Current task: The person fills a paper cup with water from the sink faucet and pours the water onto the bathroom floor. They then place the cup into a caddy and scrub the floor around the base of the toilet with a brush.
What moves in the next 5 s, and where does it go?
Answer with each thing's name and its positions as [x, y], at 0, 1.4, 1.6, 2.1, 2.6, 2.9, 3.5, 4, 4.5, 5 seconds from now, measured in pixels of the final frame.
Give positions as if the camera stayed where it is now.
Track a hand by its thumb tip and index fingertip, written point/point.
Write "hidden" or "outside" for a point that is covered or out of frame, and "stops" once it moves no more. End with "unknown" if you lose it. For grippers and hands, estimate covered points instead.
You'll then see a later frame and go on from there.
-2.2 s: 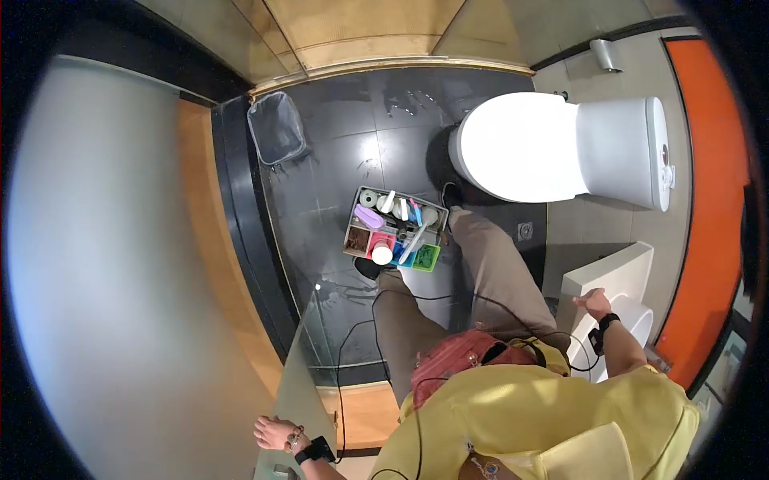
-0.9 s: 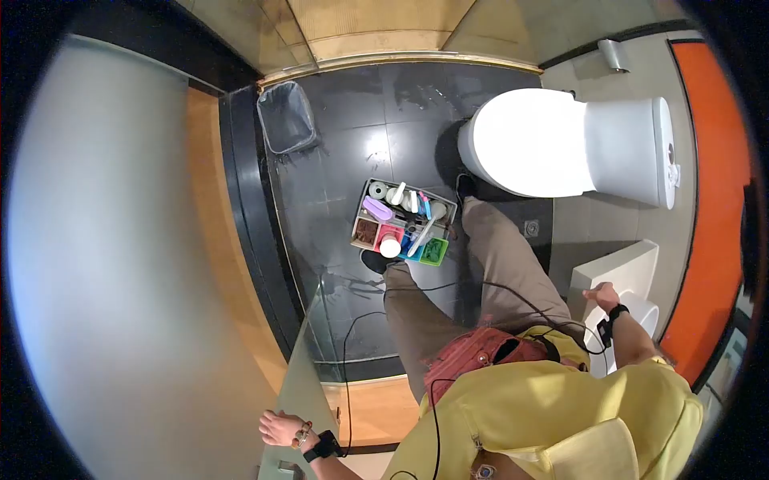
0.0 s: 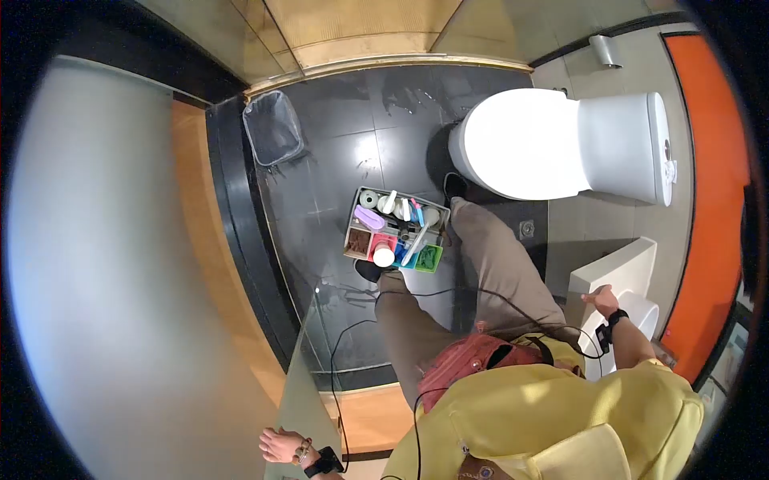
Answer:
frosted glass door with metal handle: [303, 402] [315, 409] [325, 396] [304, 399] [300, 392] [309, 391] [314, 393] [321, 392] [324, 387] [303, 405]
left hand: [280, 432]/[272, 434] [284, 431]/[278, 433] [303, 425]/[280, 427] [273, 430]/[261, 433] [278, 420]/[264, 422] [279, 420]/[265, 422] [283, 425]/[269, 428] [286, 425]/[270, 428] [286, 428]/[270, 429] [271, 439]/[262, 444]

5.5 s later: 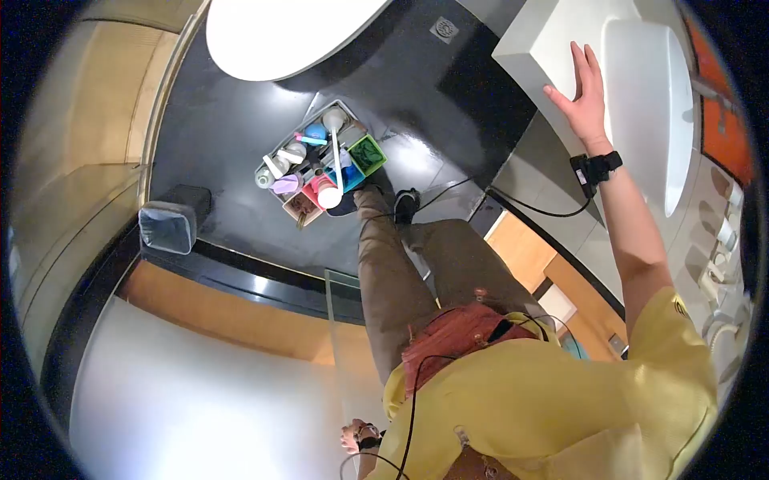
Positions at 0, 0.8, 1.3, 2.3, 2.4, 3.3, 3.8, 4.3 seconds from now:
frosted glass door with metal handle: [353, 378] [371, 409] [400, 453] [393, 462] [391, 461] [358, 429] [348, 430] [367, 422]
left hand: [356, 425]/[354, 430] [348, 424]/[346, 430] [348, 427]/[346, 431] [346, 429]/[343, 430] [346, 430]/[342, 430] [352, 444]/[346, 447] [349, 445]/[343, 449] [371, 437]/[364, 443]
right hand: [545, 86]/[573, 46] [546, 87]/[573, 48] [545, 82]/[572, 45] [548, 67]/[574, 32] [546, 72]/[575, 36] [544, 91]/[571, 51] [549, 99]/[586, 58] [527, 91]/[557, 53]

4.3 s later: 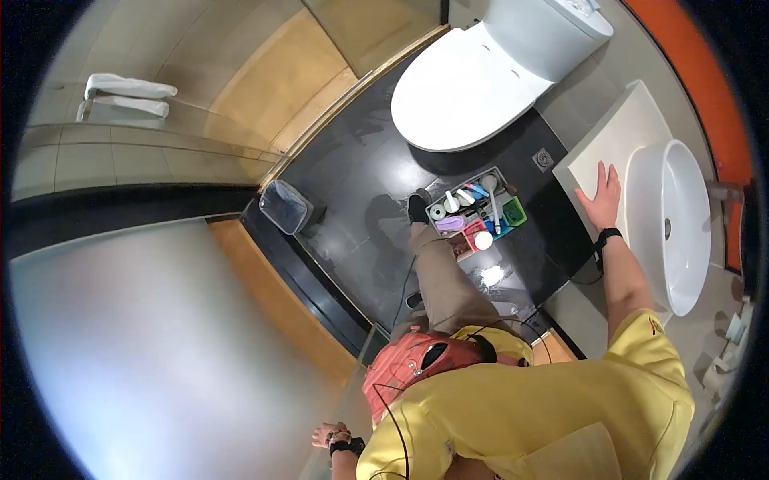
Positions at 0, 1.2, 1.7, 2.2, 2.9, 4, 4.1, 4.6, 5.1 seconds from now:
frosted glass door with metal handle: [348, 414] [557, 451] outside outside outside outside outside outside outside
left hand: [340, 427]/[329, 430] [550, 446]/[548, 448] outside outside outside outside outside outside outside
right hand: [580, 189]/[602, 161] [591, 177]/[591, 176] [451, 315]/[457, 306] [315, 356]/[320, 345] [303, 338]/[309, 332] [255, 357]/[256, 351] [248, 363]/[250, 357] [241, 474]/[243, 474] outside

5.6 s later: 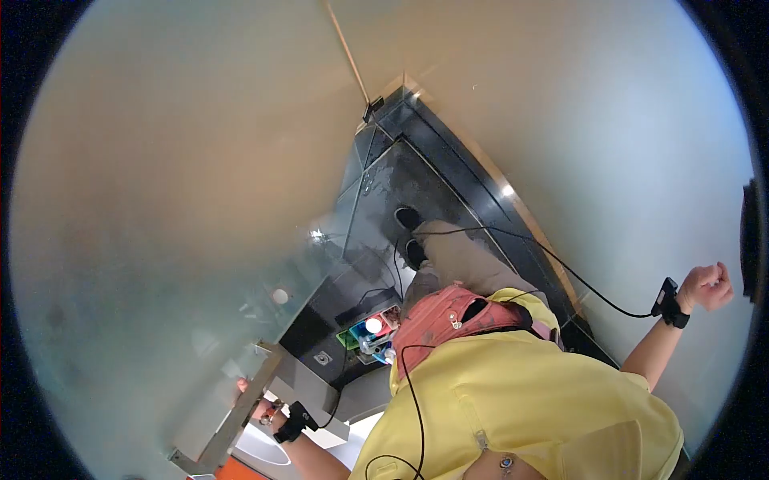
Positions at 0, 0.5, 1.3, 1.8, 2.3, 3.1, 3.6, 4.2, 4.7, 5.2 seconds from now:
frosted glass door with metal handle: [186, 228] [183, 258] [165, 261] [178, 244] [185, 247] [182, 258] [176, 273] [173, 266] [173, 247] [177, 236]
left hand: [238, 376]/[249, 384] [231, 373]/[236, 381] [226, 372]/[234, 380] [224, 374]/[227, 378] [224, 373]/[231, 378] [222, 372]/[229, 378] stops
right hand: [722, 271]/[720, 264] [729, 270]/[727, 265] [730, 279]/[728, 274] [730, 290]/[729, 285] [730, 292]/[726, 282] [734, 289]/[732, 282] [734, 284]/[732, 280] [734, 290]/[733, 283] [734, 298]/[733, 290] [735, 301]/[730, 293]

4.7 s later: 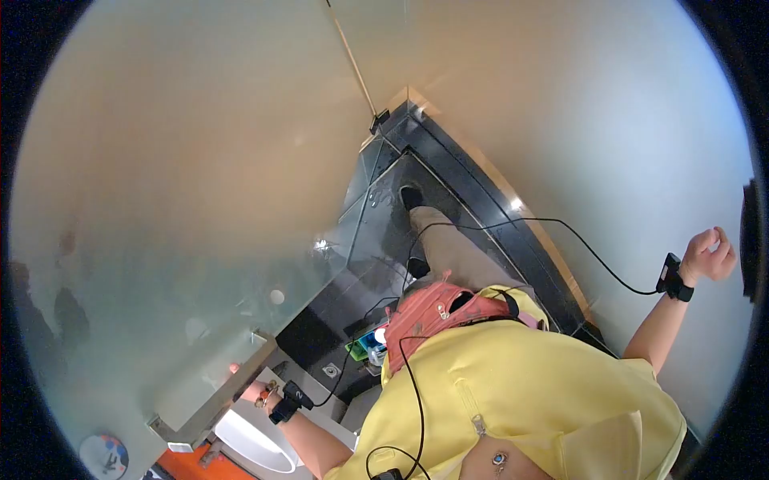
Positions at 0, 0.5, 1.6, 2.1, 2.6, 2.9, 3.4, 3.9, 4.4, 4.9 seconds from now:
frosted glass door with metal handle: [192, 222] [199, 211] [293, 254] [425, 349] [457, 329] [507, 341] [536, 338] [539, 332] [533, 324] [526, 301]
left hand: [230, 362]/[233, 365] [229, 362]/[238, 370] [301, 391]/[297, 392] [435, 384]/[400, 388] [475, 334]/[451, 329] [529, 334]/[499, 327] [552, 331]/[528, 330] [564, 331]/[533, 323] [562, 325]/[533, 313] [555, 298]/[526, 285]
right hand: [722, 232]/[719, 228] [723, 232]/[717, 229] [679, 348]/[681, 343] [614, 407]/[612, 405] [521, 450]/[516, 452] [520, 441]/[518, 440] [514, 448]/[511, 446] [511, 449]/[508, 448] [499, 450]/[496, 451] [516, 448]/[514, 446]

